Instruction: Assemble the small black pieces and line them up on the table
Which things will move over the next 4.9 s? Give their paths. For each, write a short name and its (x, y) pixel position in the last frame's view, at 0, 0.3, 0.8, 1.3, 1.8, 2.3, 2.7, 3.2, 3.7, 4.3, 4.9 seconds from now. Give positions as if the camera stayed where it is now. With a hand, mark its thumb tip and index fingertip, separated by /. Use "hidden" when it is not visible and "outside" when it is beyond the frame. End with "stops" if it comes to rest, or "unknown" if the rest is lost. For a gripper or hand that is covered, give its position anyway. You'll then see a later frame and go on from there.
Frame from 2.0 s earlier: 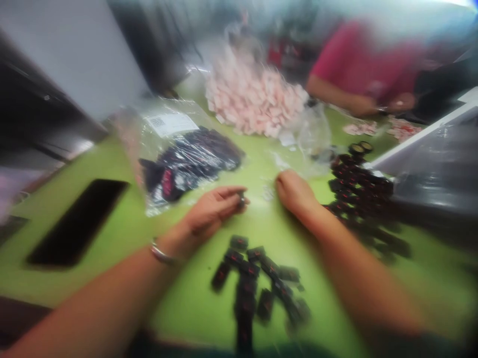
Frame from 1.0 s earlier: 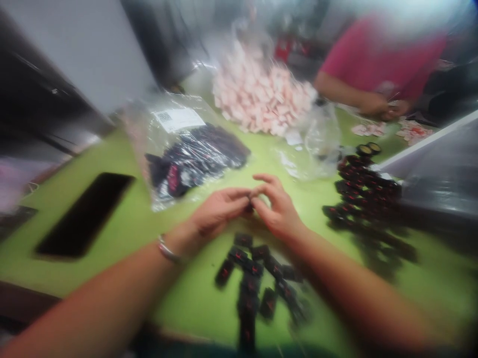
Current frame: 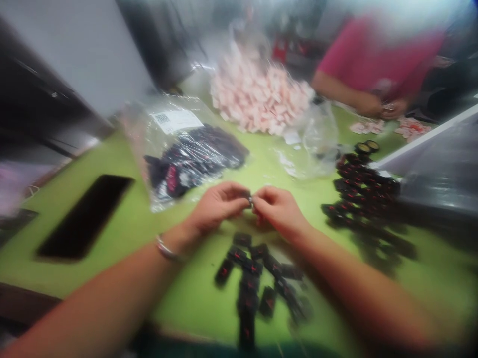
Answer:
small black piece: (250, 202) (250, 200) (251, 201) (251, 201) (253, 205) (252, 201) (252, 204) (251, 211) (251, 248) stops
left hand: (251, 202)/(249, 193) (254, 204)/(252, 195) (253, 203)/(251, 195) (251, 204)/(249, 196) (255, 211)/(252, 202) (252, 204)/(249, 196) (255, 211)/(253, 202) (229, 183)/(231, 181) (212, 180)/(202, 164) (225, 185)/(229, 174) (234, 195)/(242, 196)
right hand: (252, 200)/(257, 208) (255, 203)/(259, 209) (252, 198)/(258, 205) (253, 200)/(259, 208) (256, 207)/(260, 209) (252, 199)/(257, 206) (256, 210)/(260, 210) (250, 209)/(258, 219) (261, 226)/(267, 231) (288, 184)/(283, 186) (283, 186)/(277, 188)

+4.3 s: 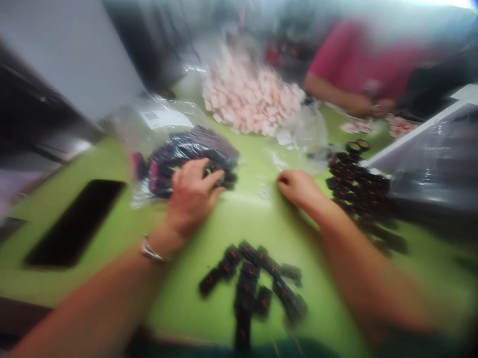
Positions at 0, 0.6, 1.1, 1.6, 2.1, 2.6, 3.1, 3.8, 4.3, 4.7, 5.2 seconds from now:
small black piece: hidden hidden hidden (259, 178) (260, 178) (245, 190) (247, 192) (249, 194) (248, 195) (242, 185) (243, 187)
left hand: (219, 187)/(223, 176) (229, 196)/(236, 198) (235, 198)/(239, 202) (239, 198)/(240, 182) (258, 180)/(261, 179) (250, 199)/(252, 184) (250, 197)/(252, 183) (250, 197)/(250, 185) (249, 200)/(250, 187) (246, 189)/(243, 178) (247, 189)/(245, 179)
right hand: (282, 184)/(277, 186) (277, 186)/(271, 188) (276, 186)/(275, 190) (276, 177)/(272, 180) (279, 171)/(276, 175) (260, 186)/(259, 190) (254, 192)/(253, 197) (256, 193)/(254, 196) (251, 196)/(256, 197) (280, 173)/(279, 176) (272, 177)/(269, 180)

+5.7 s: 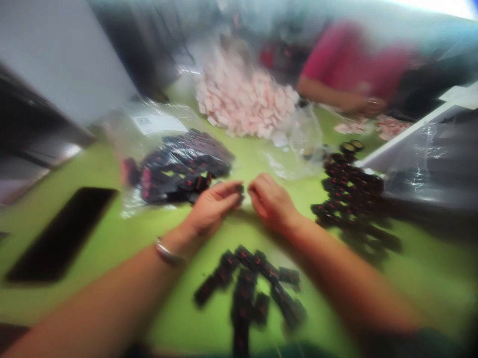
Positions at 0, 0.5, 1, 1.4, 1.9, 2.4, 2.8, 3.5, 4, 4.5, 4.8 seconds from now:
small black piece: (240, 193) (243, 193) (244, 195) (244, 196) (245, 198) (246, 199) (247, 199) (247, 199) (246, 198) (248, 199) (252, 214)
left hand: (244, 196)/(243, 183) (243, 198)/(244, 184) (244, 200)/(246, 187) (245, 199)/(245, 186) (246, 203)/(247, 189) (247, 201)/(248, 189) (249, 205)/(251, 193) (249, 206)/(249, 194) (247, 201)/(246, 189) (250, 205)/(249, 193) (245, 203)/(242, 193)
right hand: (253, 190)/(250, 194) (251, 194)/(250, 198) (246, 196)/(253, 198) (246, 194)/(252, 202) (248, 201)/(253, 204) (247, 197)/(252, 201) (250, 205)/(254, 205) (251, 204)/(254, 205) (247, 196)/(253, 203) (250, 201)/(254, 205) (247, 205)/(256, 214)

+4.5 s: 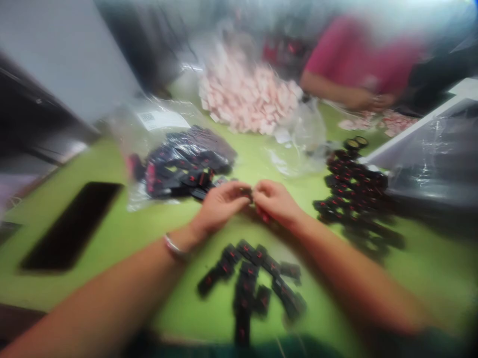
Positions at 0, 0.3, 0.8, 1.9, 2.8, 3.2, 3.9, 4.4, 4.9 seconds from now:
small black piece: (250, 195) (254, 209) (250, 239) stops
left hand: (252, 200)/(251, 189) (247, 198)/(245, 188) (236, 196)/(245, 192) (248, 193)/(252, 182) (244, 188)/(246, 177) (244, 189)/(244, 178) (244, 190)/(244, 180) stops
right hand: (252, 197)/(256, 200) (249, 201)/(258, 209) (275, 181)/(273, 185) (253, 191)/(253, 197) (269, 175)/(272, 181) (274, 187)/(268, 189) (269, 187)/(270, 191) (277, 182)/(275, 186) (268, 186)/(269, 191)

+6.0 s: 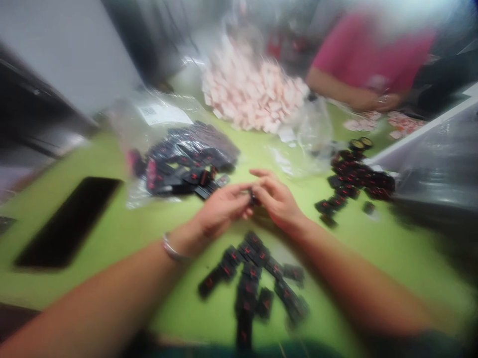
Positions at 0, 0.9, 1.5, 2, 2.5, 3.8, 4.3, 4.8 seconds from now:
cluster of black pieces with red marks: (252, 278) (252, 278) (252, 278) (252, 278) (252, 278) (252, 278) (252, 278) (254, 263)
left hand: (257, 198)/(261, 186) (253, 197)/(254, 185) (254, 198)/(252, 185) (254, 197)/(252, 187) (252, 201)/(256, 191) (254, 200)/(256, 188) (249, 205)/(257, 195) (233, 238)/(240, 233)
right hand: (255, 187)/(255, 195) (252, 189)/(255, 188) (252, 192)/(258, 199) (254, 194)/(258, 199) (257, 198)/(261, 202) (256, 198)/(260, 200) (264, 194)/(263, 200) (181, 336)/(192, 276)

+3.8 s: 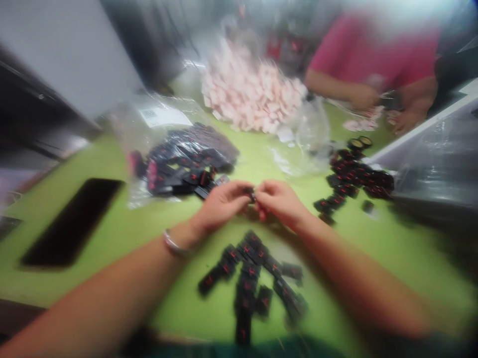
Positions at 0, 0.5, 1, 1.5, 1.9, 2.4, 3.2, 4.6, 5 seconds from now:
cluster of black pieces with red marks: (252, 276) (252, 276) (253, 262) (325, 244) (382, 233) (391, 220) stops
small black piece: hidden hidden hidden hidden hidden hidden hidden (242, 184) (281, 227)
left hand: (253, 200)/(254, 188) (248, 204)/(256, 194) (232, 236)/(240, 232) (319, 233)/(313, 228) (402, 238)/(405, 229) (305, 277)/(312, 277) (217, 176)/(218, 176) (243, 186)/(248, 184) (284, 217)/(278, 210)
right hand: (255, 197)/(258, 199) (262, 193)/(262, 200) (181, 332)/(192, 274) (297, 282)/(285, 256) (401, 243)/(389, 229) (331, 210)/(321, 202) (330, 202)/(323, 198) (308, 185)/(302, 187) (306, 184)/(299, 183)

